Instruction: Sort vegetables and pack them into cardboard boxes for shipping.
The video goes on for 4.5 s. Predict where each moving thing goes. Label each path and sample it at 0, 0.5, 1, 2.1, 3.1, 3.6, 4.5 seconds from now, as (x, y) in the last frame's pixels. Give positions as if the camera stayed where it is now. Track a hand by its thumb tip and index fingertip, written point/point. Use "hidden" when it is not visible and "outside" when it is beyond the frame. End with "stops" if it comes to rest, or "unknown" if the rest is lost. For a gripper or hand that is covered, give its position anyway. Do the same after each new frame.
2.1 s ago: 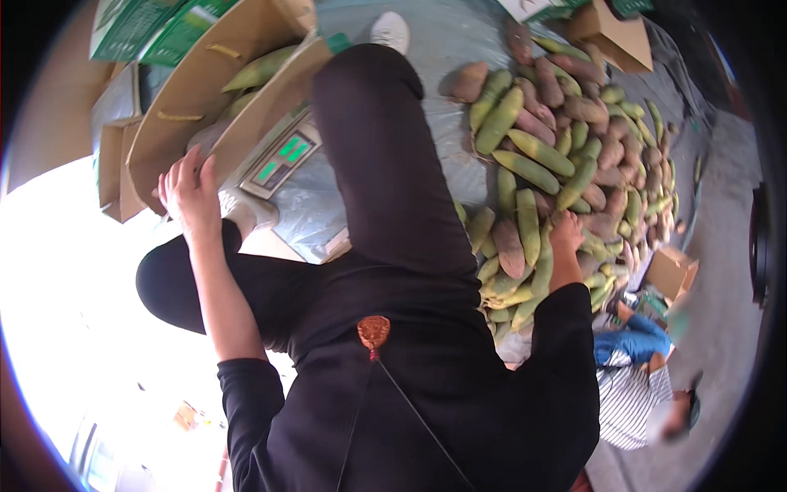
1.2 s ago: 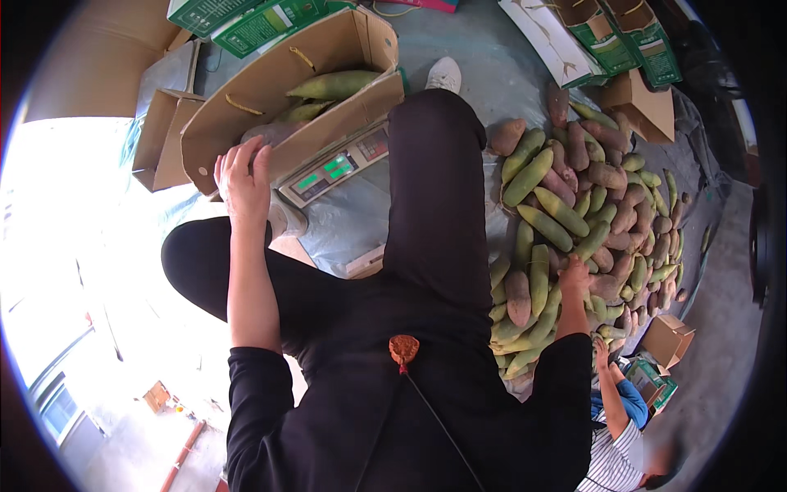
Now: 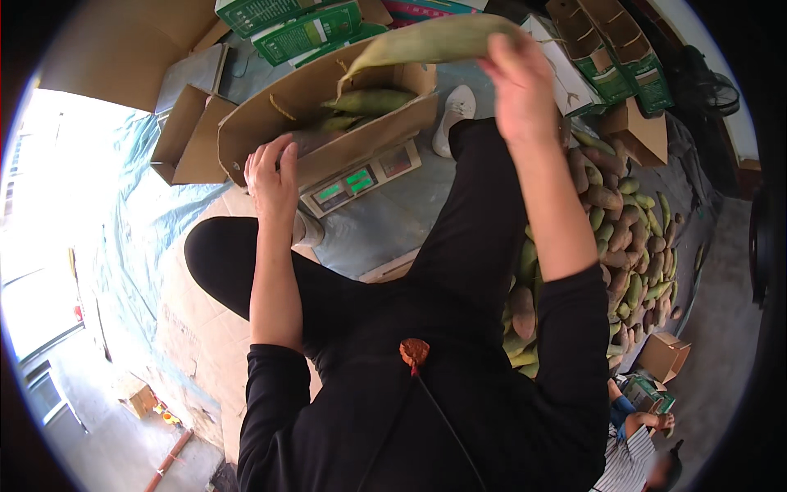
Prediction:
green cardboard gift box with yellow handles: (326, 123) (326, 115) (328, 110) (201, 175) (271, 353) (271, 353) hidden
green cardboard gift box with yellow handles: (633, 59) (633, 59) (633, 59) (633, 59) (633, 59) (633, 59) (649, 53)
green radish with long root: (433, 42) (342, 116) (342, 116) (342, 116) hidden hidden hidden
left hand: (295, 144)/(291, 138) (290, 143)/(288, 136) (242, 126)/(222, 110) (180, 225)/(184, 224) (224, 316)/(220, 323) (252, 235)/(249, 226) (270, 190)/(273, 185)
right hand: (508, 39)/(506, 25) (403, 70)/(406, 52) (439, 66)/(453, 59) (268, 60)/(273, 51) (210, 293)/(202, 284) (459, 50)/(454, 38) (626, 84)/(643, 96)

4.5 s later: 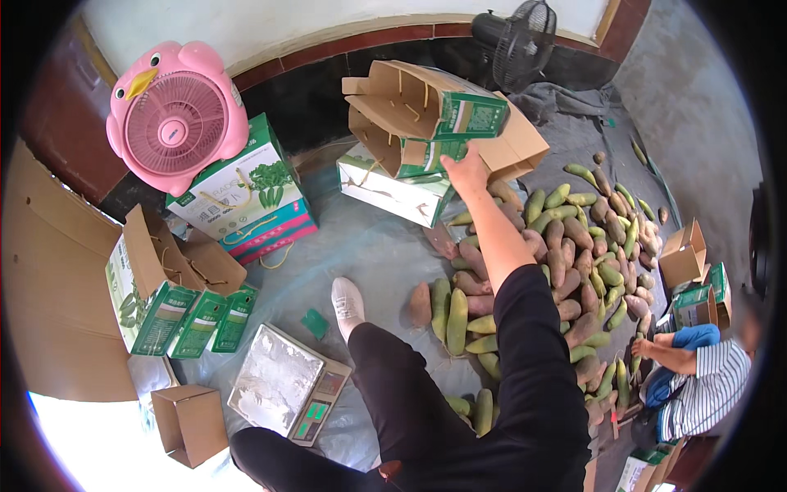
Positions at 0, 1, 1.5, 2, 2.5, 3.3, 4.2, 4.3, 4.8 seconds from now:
green cardboard gift box with yellow handles: (437, 105) (419, 122) (447, 167) (241, 371) (211, 405) (238, 396) (240, 396) (242, 398) (236, 401)
left hand: (261, 455)/(261, 448) (233, 454)/(230, 451) (211, 465)/(206, 456) outside/(185, 476) (158, 436)/(163, 416) (255, 443)/(251, 434) (258, 442)/(254, 437) (260, 444)/(254, 439) (263, 445)/(261, 436)
right hand: (444, 161)/(468, 147) (492, 135)/(495, 106) (560, 92)/(539, 58) (213, 279)/(169, 248) outside/(239, 488) (486, 364)/(487, 356) (521, 405)/(523, 393) (519, 405)/(525, 391) (509, 403)/(519, 393)

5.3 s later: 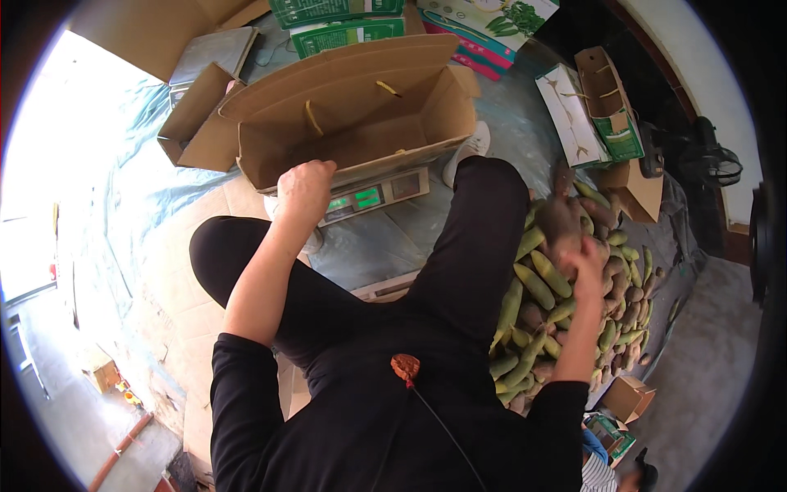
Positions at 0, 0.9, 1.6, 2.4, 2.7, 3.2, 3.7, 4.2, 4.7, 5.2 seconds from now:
reddish-brown radish: (561, 229) hidden hidden (353, 157) stops
dark green radish: (509, 310) hidden hidden (512, 300) (545, 251) (453, 90) (316, 130) (328, 144) stops
green radish: (485, 326) (485, 326) (485, 326) (485, 326) (485, 326) (485, 326) (485, 326) (485, 326) (485, 326) (464, 289)
left hand: (322, 186)/(325, 176) (318, 180)/(319, 176) (311, 179)/(311, 167) (316, 184)/(321, 182) (317, 190)/(326, 185) (318, 188)/(325, 184) (318, 186)/(325, 183) (313, 178)/(317, 165) (306, 180)/(305, 167) (304, 180)/(303, 169)
right hand: (565, 254)/(573, 234) (326, 147)/(322, 116) (500, 296)/(512, 285) (487, 314)/(502, 308) (547, 257)/(563, 245) (456, 112)/(476, 64) (321, 134)/(323, 102) (516, 133)/(521, 119) (474, 292)/(482, 285) (457, 283)/(462, 270)

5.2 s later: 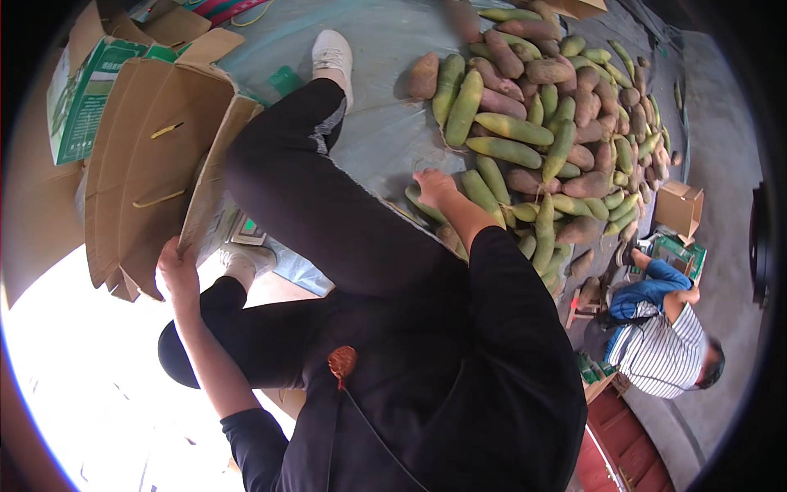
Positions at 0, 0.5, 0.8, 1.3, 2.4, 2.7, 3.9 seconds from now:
green radish: (427, 204) (443, 196) (452, 192) (344, 4) (189, 174) stops
thick green radish: (480, 197) (480, 197) (480, 197) (480, 197) (480, 197) (480, 197) (455, 146)
right hand: (422, 197)/(419, 180) (417, 194)/(414, 187) (448, 188)/(447, 169) (454, 17)/outside (450, 105)/(456, 94) (484, 183)/(494, 173) (448, 165)/(460, 134)

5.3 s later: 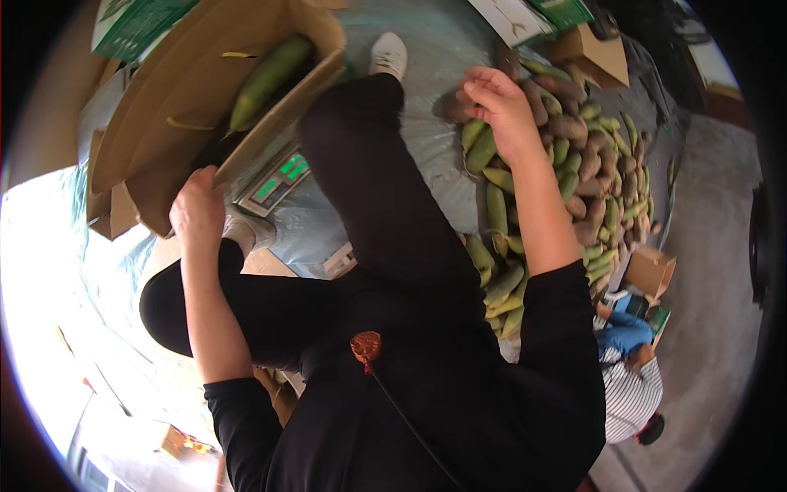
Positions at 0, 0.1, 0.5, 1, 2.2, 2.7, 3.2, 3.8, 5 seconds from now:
green cardboard gift box with yellow handles: (215, 111) (214, 113) (213, 108) (214, 100) (208, 111) (215, 120) (223, 102) (230, 87) (211, 110)
reddish-brown radish: (457, 243) (457, 243) (457, 243) (448, 243) (399, 10) (290, 103) stops
left hand: (218, 189)/(210, 170) (214, 189)/(206, 172) (208, 190)/(202, 175) (213, 195)/(209, 181) (214, 209)/(214, 199) (216, 199)/(210, 195) (218, 194)/(204, 177) (219, 176)/(204, 170) (194, 171)/(186, 173)
right hand: (469, 83)/(466, 73) (479, 110)/(477, 101) (464, 206)/(467, 197) (447, 248)/(459, 233) (422, 29)/outside (376, 48)/(381, 24) (433, 198)/(437, 188) (477, 170)/(485, 167) (486, 134)/(501, 120)

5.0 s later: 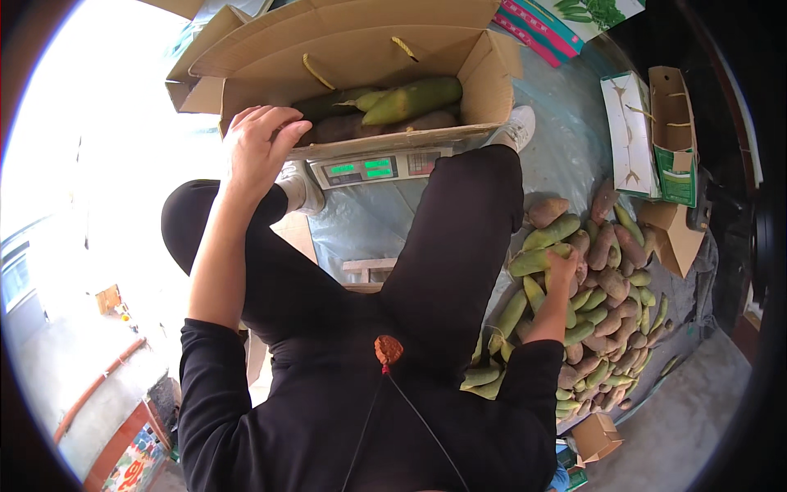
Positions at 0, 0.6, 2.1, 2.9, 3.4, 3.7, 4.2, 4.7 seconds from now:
light green radish: (537, 260) (596, 242) (337, 109) stops
green radish: (508, 317) (508, 317) (508, 317) (508, 317) (508, 317) (508, 317) (508, 322) (546, 289)
left hand: (306, 123)/(296, 118) (287, 133)/(280, 129) (275, 123)/(276, 113) (275, 118)/(275, 108) (265, 115)/(266, 106) (275, 113)/(276, 105) (287, 113)/(285, 104) (292, 117)/(293, 108)
right hand: (550, 249)/(568, 245) (603, 256)/(629, 254) (467, 286)/(475, 278) (468, 285)/(475, 279) (514, 281)/(522, 273) (524, 280)/(527, 267) (514, 297)/(518, 295) (588, 290)/(586, 287)

